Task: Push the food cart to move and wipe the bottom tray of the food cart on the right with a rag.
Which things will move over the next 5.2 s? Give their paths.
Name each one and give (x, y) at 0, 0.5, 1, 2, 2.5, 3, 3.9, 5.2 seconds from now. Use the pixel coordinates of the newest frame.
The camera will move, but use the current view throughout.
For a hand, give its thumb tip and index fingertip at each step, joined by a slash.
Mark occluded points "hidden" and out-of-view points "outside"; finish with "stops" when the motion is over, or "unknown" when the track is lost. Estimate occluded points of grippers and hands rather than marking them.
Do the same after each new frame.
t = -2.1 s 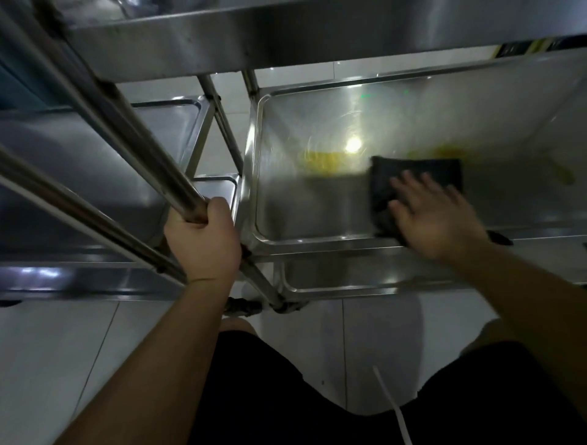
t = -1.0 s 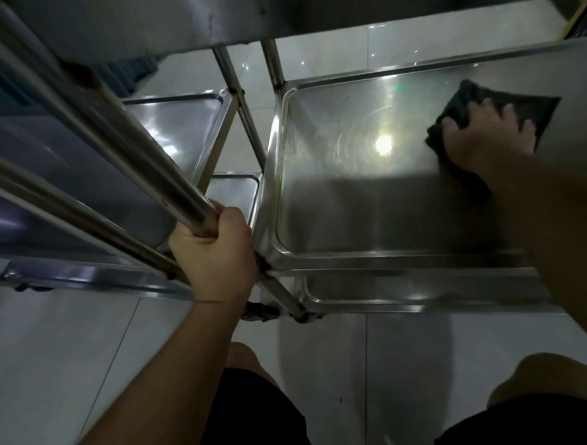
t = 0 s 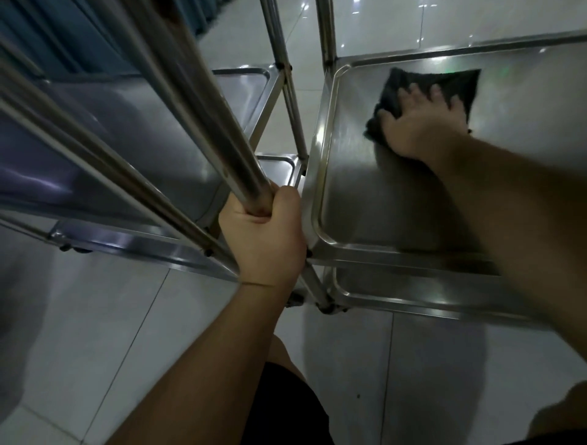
dark grey rag: (425, 108) (348, 197) (475, 204) outside outside outside outside outside
left hand: (282, 191)/(275, 215) (285, 188)/(284, 205) (297, 224)/(286, 222) outside/(557, 176) (585, 225)/(551, 185) outside/(552, 186) outside/(556, 180) outside/(558, 182)
right hand: (380, 110)/(402, 90) (324, 225)/(320, 186) (445, 227)/(439, 182) outside outside outside outside outside

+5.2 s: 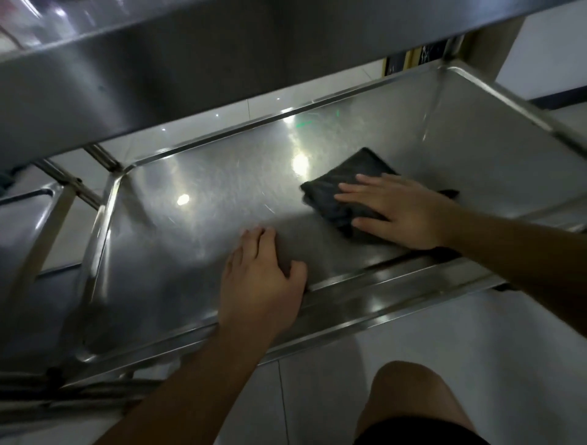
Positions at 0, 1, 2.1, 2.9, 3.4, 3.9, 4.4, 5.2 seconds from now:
dark grey rag: (353, 191) (455, 184) (331, 263) (338, 380) (284, 345) (204, 318) (213, 349) (220, 307)
left hand: (293, 259)/(270, 227) (288, 260)/(269, 234) (287, 255)/(263, 223) (267, 346)/(273, 294) (225, 408)/(230, 378) (182, 410)/(181, 413) (163, 370)/(165, 376) (161, 375)/(161, 386)
right hand: (353, 221)/(336, 193) (443, 202)/(433, 176) (332, 311)/(320, 264) (354, 398)/(328, 375) (275, 337)/(283, 339) (206, 319)/(205, 313) (199, 378)/(203, 347) (204, 326)/(206, 299)

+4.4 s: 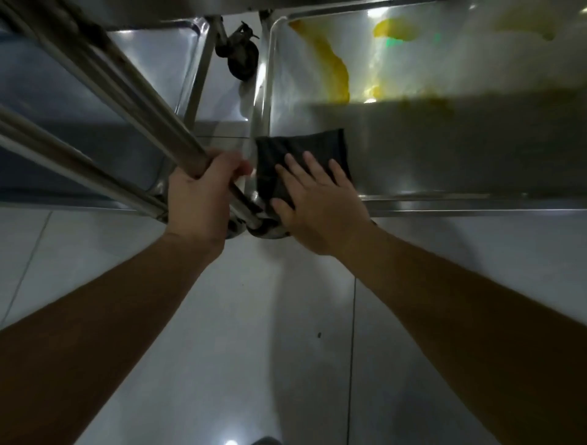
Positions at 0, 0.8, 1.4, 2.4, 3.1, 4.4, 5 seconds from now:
dark grey rag: (301, 170) (315, 120) (485, 95) (401, 150) (416, 168) outside outside
left hand: (239, 158)/(241, 165) (232, 167)/(233, 179) (233, 165)/(228, 177) (231, 165)/(227, 180) (259, 219)/(248, 215) (530, 163)/(502, 133) (533, 165)/(497, 135)
right hand: (278, 199)/(282, 167) (288, 138)/(295, 106) (446, 90)/(480, 75) (364, 161)/(375, 129) (411, 194)/(392, 159) outside outside

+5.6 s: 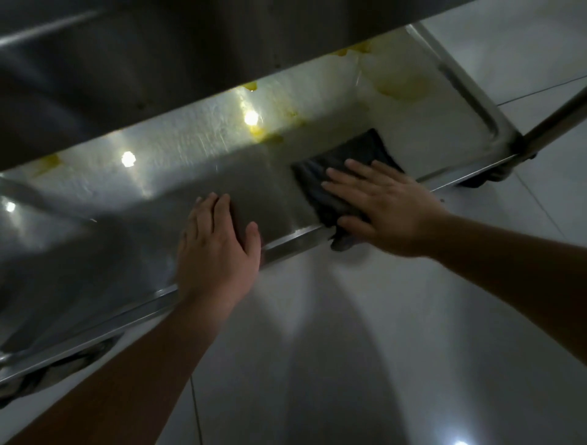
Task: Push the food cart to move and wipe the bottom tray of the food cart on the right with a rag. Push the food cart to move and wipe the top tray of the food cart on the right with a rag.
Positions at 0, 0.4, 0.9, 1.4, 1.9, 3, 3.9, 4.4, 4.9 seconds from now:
dark grey rag: (347, 179) (436, 106) (308, 140) (293, 143) (254, 185) (403, 168) (284, 336) hidden hidden
left hand: (248, 223)/(221, 198) (251, 223)/(222, 195) (243, 226)/(221, 197) (202, 233)/(183, 203) (126, 271)/(104, 246) (128, 268)/(101, 243) (219, 326)/(205, 288) unknown
right hand: (337, 216)/(326, 178) (407, 92)/(432, 73) (282, 158)/(279, 124) (252, 150)/(275, 117) (233, 209)/(227, 168) (389, 184)/(397, 147) (299, 331)/(289, 318) unknown

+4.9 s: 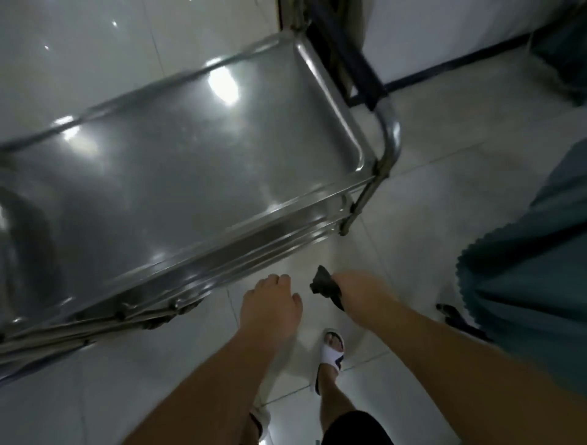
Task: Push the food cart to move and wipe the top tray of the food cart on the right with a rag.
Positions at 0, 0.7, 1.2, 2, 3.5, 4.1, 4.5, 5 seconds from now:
dark grey rag: (327, 287) (508, 161) outside outside outside outside outside outside
left hand: (294, 289)/(287, 275) (455, 139)/(442, 132) (553, 65)/(542, 54) outside outside outside outside outside/(197, 15)
right hand: (342, 293)/(338, 291) (525, 173)/(527, 165) outside outside outside outside outside outside

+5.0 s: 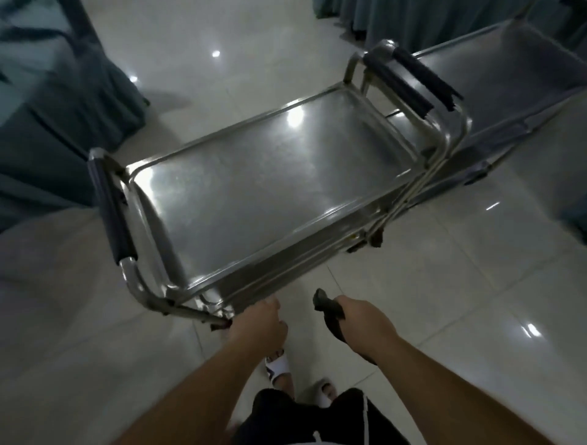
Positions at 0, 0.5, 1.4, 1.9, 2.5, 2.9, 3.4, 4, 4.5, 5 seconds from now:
dark grey rag: (331, 314) (297, 312) (251, 303) (232, 290) (228, 306) (265, 276) (223, 290) (218, 262) (239, 312) (220, 281)
left hand: (282, 321)/(277, 306) (272, 345)/(263, 341) (238, 331)/(234, 324) (226, 328)/(215, 329) (217, 314)/(218, 317) (217, 315)/(219, 318) (218, 316)/(221, 319) stops
right hand: (341, 316)/(339, 316) (305, 312)/(301, 313) (259, 301)/(255, 300) (241, 288)/(238, 286) (223, 313)/(215, 307) (256, 282)/(257, 269) (215, 299)/(212, 285) (209, 270)/(206, 259) (237, 322)/(225, 318) (212, 288)/(208, 277)

